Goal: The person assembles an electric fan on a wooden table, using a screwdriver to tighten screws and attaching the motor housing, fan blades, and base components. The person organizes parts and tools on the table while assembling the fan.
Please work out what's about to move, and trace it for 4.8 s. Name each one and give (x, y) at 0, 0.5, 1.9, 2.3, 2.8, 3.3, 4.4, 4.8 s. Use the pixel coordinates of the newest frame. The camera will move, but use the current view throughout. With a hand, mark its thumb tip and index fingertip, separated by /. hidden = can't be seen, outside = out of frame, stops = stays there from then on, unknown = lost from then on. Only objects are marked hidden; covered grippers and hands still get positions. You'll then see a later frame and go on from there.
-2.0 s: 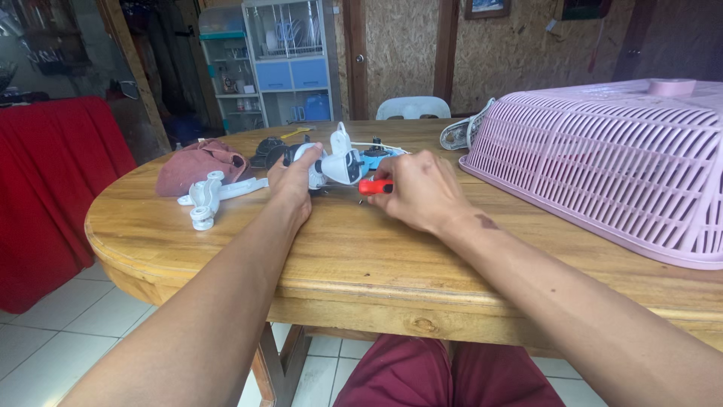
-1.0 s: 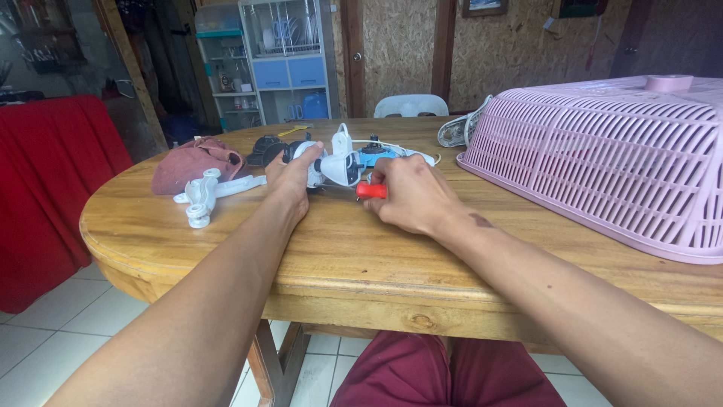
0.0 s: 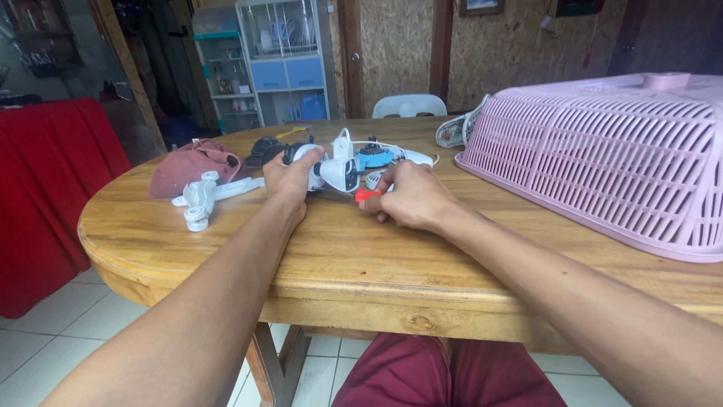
white and black fan motor assembly: (319, 168) (319, 166) (318, 166) (320, 162) (322, 163) (325, 157) (308, 152) (308, 144)
red-handled screwdriver: (361, 196) (362, 192) (362, 194) (362, 186) (364, 191) (368, 182) (390, 187) (400, 186)
left hand: (319, 148)/(313, 147) (319, 147)/(313, 147) (321, 146)/(314, 147) (322, 143)/(314, 145) (325, 145)/(318, 145) (326, 139)/(310, 136) (302, 131)/(289, 134) (293, 125)/(309, 138)
right hand: (361, 206)/(380, 201) (368, 202)/(382, 201) (363, 196)/(371, 195) (366, 198)/(373, 177) (362, 199)/(372, 196) (372, 194)/(380, 178) (392, 193)/(402, 182) (398, 193)/(409, 183)

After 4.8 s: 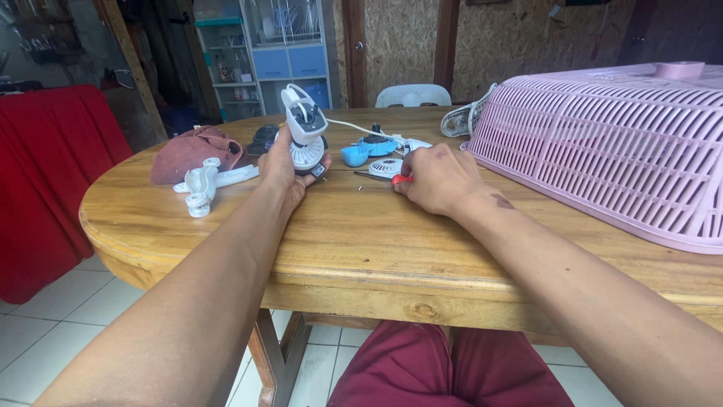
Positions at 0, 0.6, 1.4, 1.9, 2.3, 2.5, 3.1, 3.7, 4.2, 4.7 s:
white and black fan motor assembly: (306, 138) (301, 138) (314, 145) (332, 144) (328, 142) (318, 134) (309, 128) (300, 122) (310, 127) (333, 132)
small metal screw: (359, 188) (360, 187) hidden hidden (391, 127) (392, 130) (381, 121) (382, 119) hidden hidden
left hand: (291, 118)/(307, 131) (290, 125)/(305, 131) (298, 121)/(316, 127) (329, 132)/(323, 122) (325, 134)/(310, 111) (311, 133)/(313, 124) (293, 123)/(299, 118) (281, 115)/(294, 118) (278, 112)/(310, 119) (303, 113)/(316, 116)
right hand: (396, 186)/(407, 176) (367, 190)/(361, 180) (369, 152)/(366, 155) (380, 125)/(379, 138) (390, 111)/(385, 130) (391, 112)/(385, 129) (382, 110)/(364, 115) (385, 109)/(370, 115) (371, 121)/(356, 126) (349, 138)/(346, 135)

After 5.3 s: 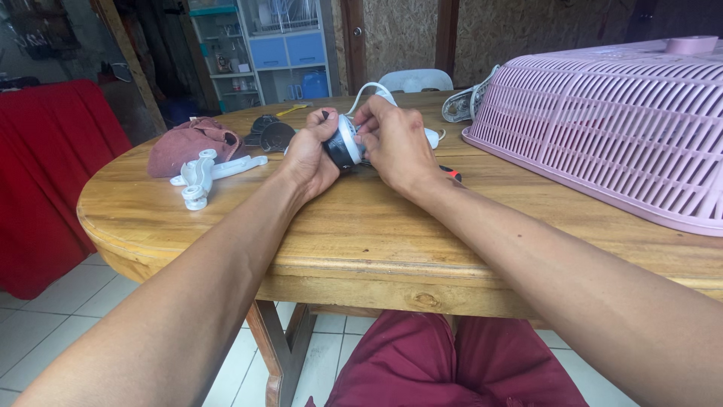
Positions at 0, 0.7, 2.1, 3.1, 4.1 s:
white and black fan motor assembly: (351, 133) (350, 133) (311, 124) (311, 134) (316, 151)
red-handled screwdriver: (444, 173) (444, 173) (371, 138) (363, 147) (367, 157)
left hand: (332, 112)/(337, 111) (335, 110)/(333, 111) (291, 118)/(293, 113) (281, 114)/(291, 101) (304, 124)/(306, 115)
right hand: (365, 138)/(363, 125) (359, 141)/(351, 119) (362, 149)/(367, 135) (361, 166)/(369, 143) (369, 167)/(384, 150)

